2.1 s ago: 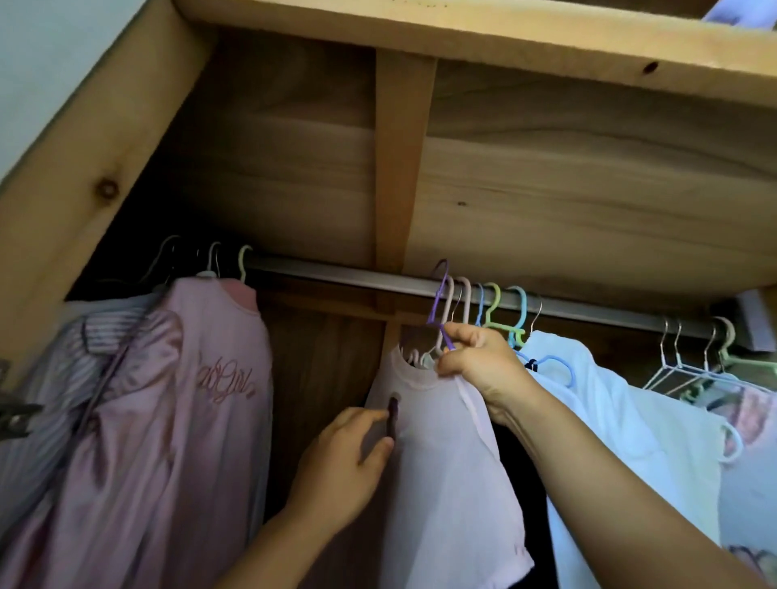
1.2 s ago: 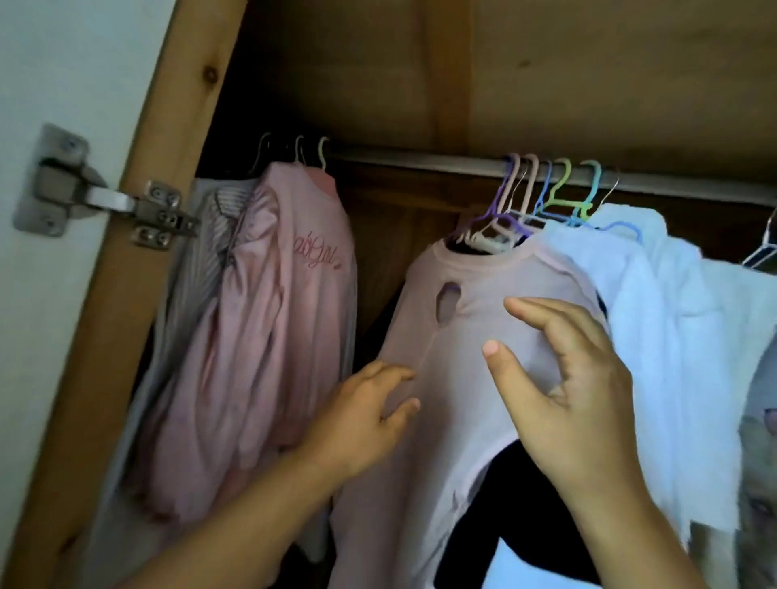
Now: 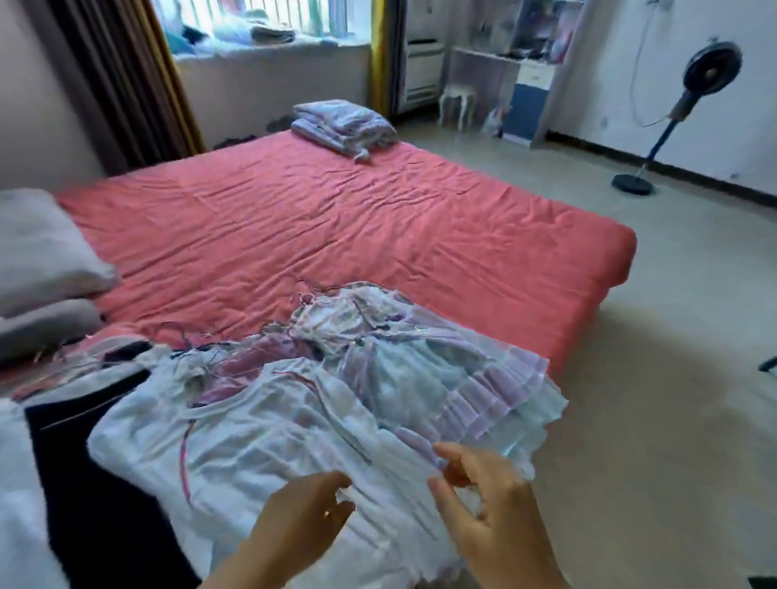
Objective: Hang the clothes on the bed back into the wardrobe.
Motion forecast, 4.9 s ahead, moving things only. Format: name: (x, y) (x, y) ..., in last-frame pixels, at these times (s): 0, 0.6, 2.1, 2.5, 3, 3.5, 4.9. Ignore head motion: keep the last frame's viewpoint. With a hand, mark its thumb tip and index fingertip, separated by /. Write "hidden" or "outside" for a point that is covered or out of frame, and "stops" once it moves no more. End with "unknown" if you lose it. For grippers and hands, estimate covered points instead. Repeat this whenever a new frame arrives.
white shirt with red piping: (297, 468) (297, 468) (301, 425) (401, 510) outside hidden hidden
left hand: (357, 490)/(360, 468) (246, 445)/(245, 435) (250, 363)/(250, 358) (371, 461)/(403, 455) unknown
right hand: (429, 480)/(427, 444) (290, 401)/(289, 389) (371, 382)/(374, 367) outside/(667, 576) unknown

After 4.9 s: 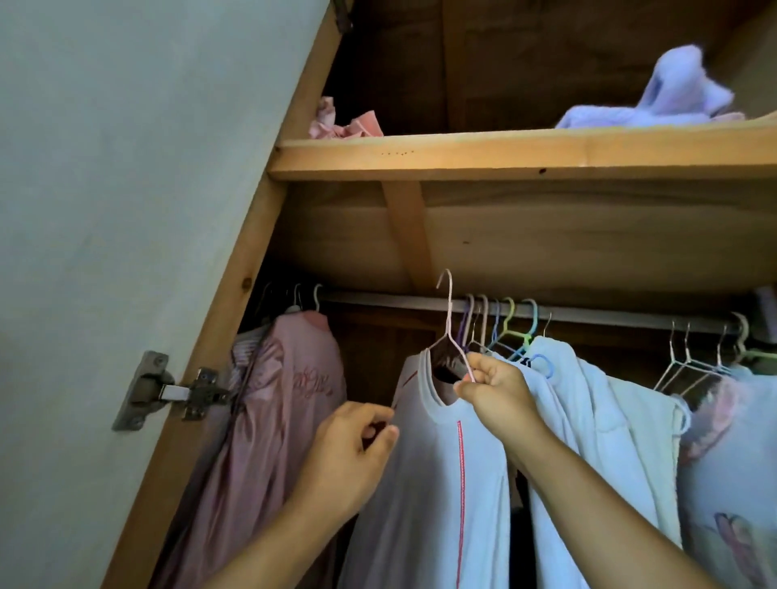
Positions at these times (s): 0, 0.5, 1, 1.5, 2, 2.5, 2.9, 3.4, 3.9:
white shirt with red piping: (435, 498) (434, 453) (430, 466) (422, 588) stops
left hand: (391, 421)/(395, 406) (393, 408)/(397, 394) (398, 429)/(403, 418) (398, 482)/(389, 468) outside unknown
right hand: (457, 389)/(456, 368) (445, 359)/(449, 342) (436, 383)/(453, 356) (466, 418)/(468, 393) outside unknown

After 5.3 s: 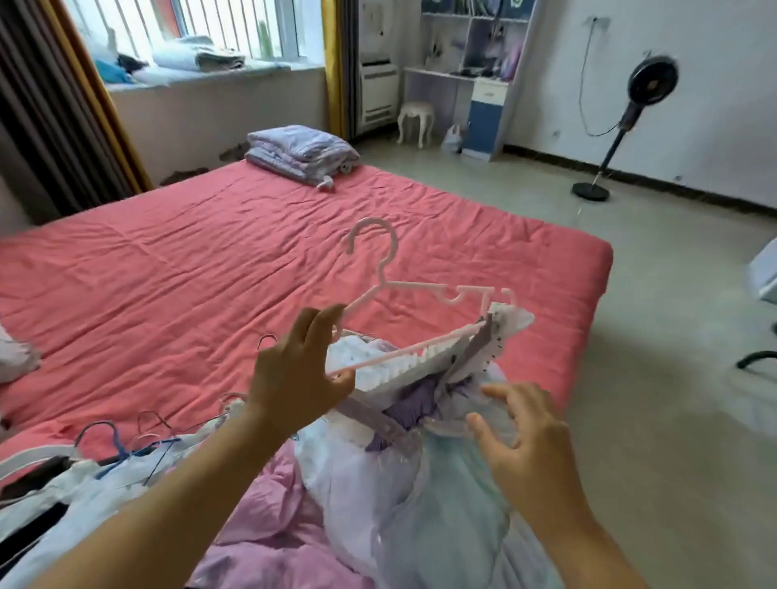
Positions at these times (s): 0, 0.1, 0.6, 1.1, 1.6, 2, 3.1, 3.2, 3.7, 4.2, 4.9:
lilac and blue tulle dress: (437, 486) (451, 521) outside hidden hidden hidden hidden hidden hidden hidden hidden
left hand: (351, 377)/(340, 308) (385, 386)/(380, 298) outside unknown
right hand: (468, 415)/(474, 393) (549, 442)/(564, 414) unknown

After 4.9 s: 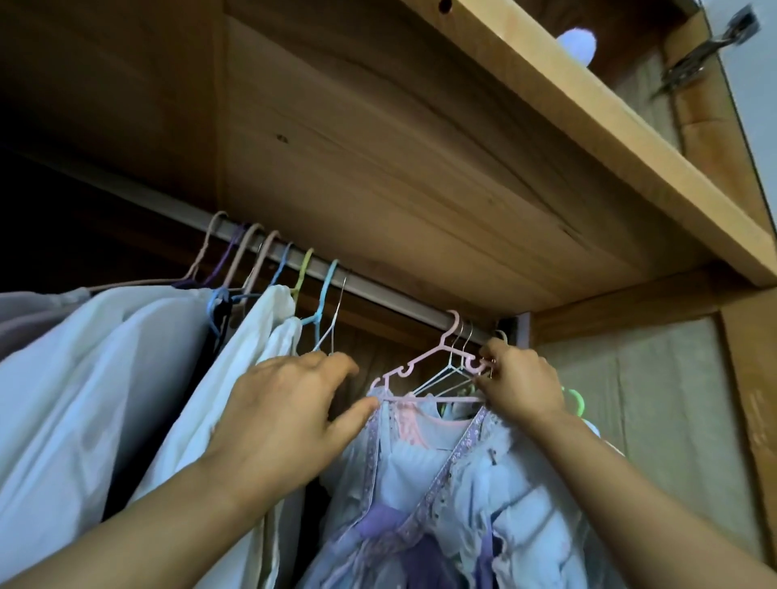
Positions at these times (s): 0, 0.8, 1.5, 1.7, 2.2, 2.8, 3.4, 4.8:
lilac and blue tulle dress: (419, 522) outside stops
bunch of white shirts on hangers: (188, 437) (136, 437) stops
left hand: (376, 400)/(350, 393) outside/(380, 585) unknown
right hand: (480, 369)/(484, 350) (528, 581)/(544, 502) unknown

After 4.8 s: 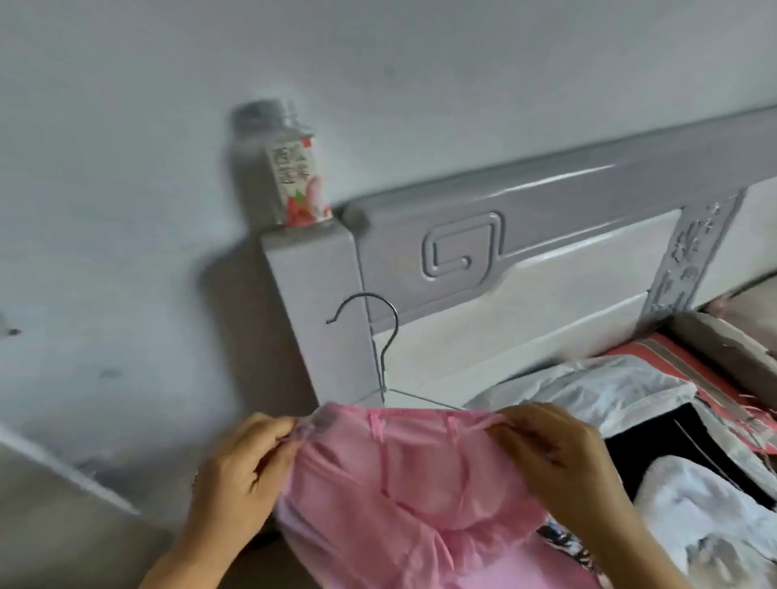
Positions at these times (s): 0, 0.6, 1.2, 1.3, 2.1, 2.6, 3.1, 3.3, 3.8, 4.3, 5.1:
pink hooded jacket with patterned sleeves: (419, 510) outside hidden hidden hidden hidden hidden hidden hidden hidden hidden
right hand: (494, 436)/(486, 417) outside unknown

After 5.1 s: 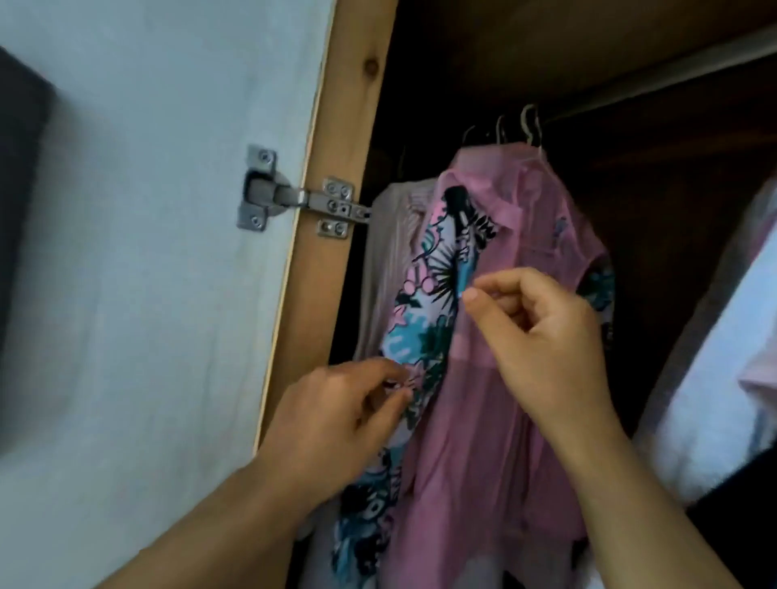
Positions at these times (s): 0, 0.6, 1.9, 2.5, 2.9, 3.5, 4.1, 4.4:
left hand: (417, 393)/(415, 373) outside unknown
right hand: (462, 288)/(467, 287) outside unknown

